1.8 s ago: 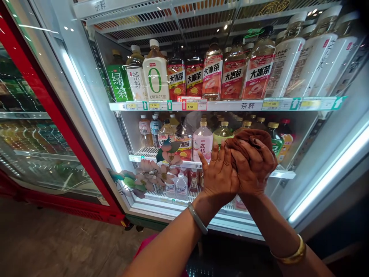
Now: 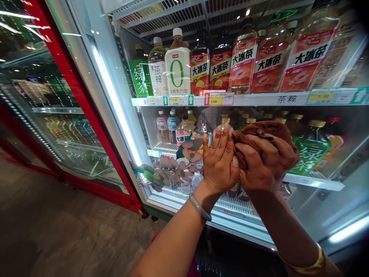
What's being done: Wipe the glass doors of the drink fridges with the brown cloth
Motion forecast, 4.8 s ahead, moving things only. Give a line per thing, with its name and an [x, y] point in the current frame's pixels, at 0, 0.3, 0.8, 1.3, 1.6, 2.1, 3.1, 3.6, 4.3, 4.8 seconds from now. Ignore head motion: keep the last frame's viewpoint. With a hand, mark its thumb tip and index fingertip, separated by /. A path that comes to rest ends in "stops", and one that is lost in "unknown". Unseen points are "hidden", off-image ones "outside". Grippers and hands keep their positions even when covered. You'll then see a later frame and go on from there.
brown cloth: [262, 141] [274, 141] [239, 150] [218, 136] [218, 142] [237, 115] hidden hidden hidden hidden
left hand: [235, 159]/[233, 131] [235, 158]/[234, 131] [211, 158]/[209, 134] [206, 158]/[201, 134] [208, 159]/[203, 137] [208, 152]/[206, 126] [222, 108]/[218, 75] outside unknown
right hand: [239, 153]/[239, 145] [247, 155]/[252, 145] [219, 164]/[220, 156] [210, 154]/[203, 143] [220, 157]/[202, 150] [228, 135]/[212, 125] unknown

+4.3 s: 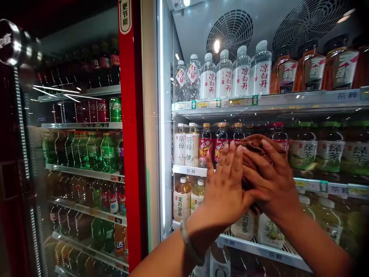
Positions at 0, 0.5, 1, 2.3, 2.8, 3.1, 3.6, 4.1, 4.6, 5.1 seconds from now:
brown cloth: [257, 154] [216, 150] [190, 176] [107, 105] [105, 103] [104, 102] [102, 100] [88, 92] [72, 96] [67, 106]
left hand: [265, 198]/[241, 155] [227, 187]/[203, 147] [207, 214]/[177, 177] [108, 129]/[107, 106] [85, 121]/[104, 108] [103, 144]/[123, 138] [105, 121]/[98, 100] [83, 112]/[87, 91] [59, 116]/[67, 96] [52, 113]/[56, 94]
right hand: [245, 183]/[238, 163] [209, 178]/[198, 159] [193, 201]/[176, 191] [102, 130]/[97, 116] unknown

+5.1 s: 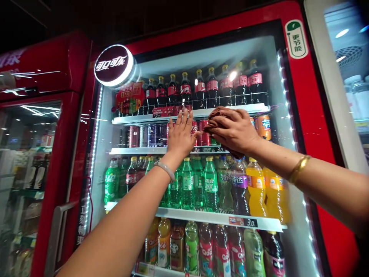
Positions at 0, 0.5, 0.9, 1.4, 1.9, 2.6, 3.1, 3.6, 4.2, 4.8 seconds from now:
brown cloth: [225, 123] [213, 123] [217, 103] [218, 108] [173, 131] [159, 125] [150, 131] [165, 117] [167, 128] [139, 147]
left hand: [203, 131]/[193, 112] [190, 129]/[190, 113] [189, 131]/[190, 114] [189, 131]/[190, 114] [147, 130]/[148, 115] [141, 132]/[139, 116] [140, 131]/[139, 116] [139, 134]/[139, 119] [136, 145]/[137, 129] [119, 169]/[121, 154]
right hand: [213, 132]/[209, 128] [204, 130]/[197, 126] [203, 109]/[198, 100] [202, 113]/[199, 111] [166, 142]/[161, 138] [151, 129]/[150, 124] [140, 143]/[137, 132] [149, 125]/[150, 116] [154, 137]/[155, 130] [130, 158]/[127, 152]

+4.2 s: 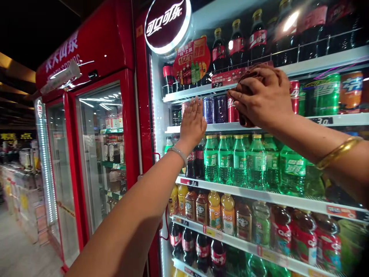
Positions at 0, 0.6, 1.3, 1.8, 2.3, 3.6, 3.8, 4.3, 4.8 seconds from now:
brown cloth: [257, 88] [211, 118] [202, 135] [196, 143] [192, 146] [219, 158] [220, 141] [245, 149] [268, 163]
left hand: [202, 118]/[203, 98] [184, 144]/[186, 127] [181, 146]/[177, 128] [181, 150]/[176, 133] [181, 156]/[176, 139] [180, 159]/[176, 143] [181, 159]/[175, 143] [189, 161]/[182, 145] [233, 161]/[229, 142]
right hand: [236, 103]/[232, 95] [200, 131]/[194, 125] [196, 146]/[185, 141] [192, 153]/[180, 148] [185, 155]/[173, 147] [212, 165]/[200, 163] [211, 147]/[203, 137] [230, 155]/[222, 146] [253, 172]/[242, 165]

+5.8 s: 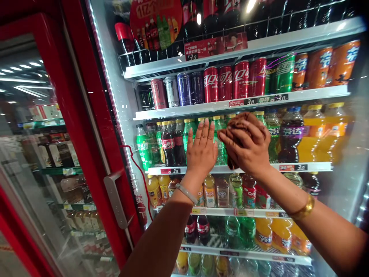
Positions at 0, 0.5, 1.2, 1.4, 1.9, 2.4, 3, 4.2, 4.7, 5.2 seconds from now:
brown cloth: [243, 135] [262, 118] [297, 132] [326, 128] [328, 134] [340, 148] [355, 184] hidden hidden hidden
left hand: [213, 143]/[213, 123] [213, 142]/[214, 121] [279, 144]/[283, 120] [278, 148]/[286, 124] [277, 148]/[285, 124] [337, 165]/[338, 139] [329, 173]/[330, 150] [269, 197]/[270, 180] [263, 197]/[264, 180] [246, 198]/[246, 182]
right hand: [229, 144]/[220, 135] [241, 127]/[236, 115] [277, 145]/[270, 141] [302, 136]/[296, 129] [310, 144]/[301, 140] [325, 161]/[316, 159] [328, 185]/[324, 180] unknown

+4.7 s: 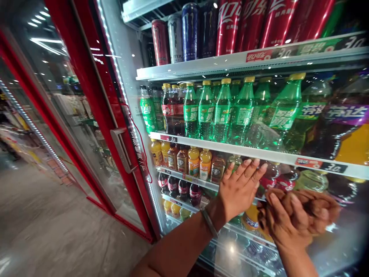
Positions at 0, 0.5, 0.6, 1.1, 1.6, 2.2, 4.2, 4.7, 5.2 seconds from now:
brown cloth: hidden hidden [269, 203] [229, 187] [204, 169] [184, 165] hidden [174, 187] hidden
left hand: [254, 185]/[262, 168] [234, 180]/[239, 165] [230, 181]/[234, 165] [205, 174]/[204, 158] [185, 169]/[183, 155] [165, 169]/[163, 157] unknown

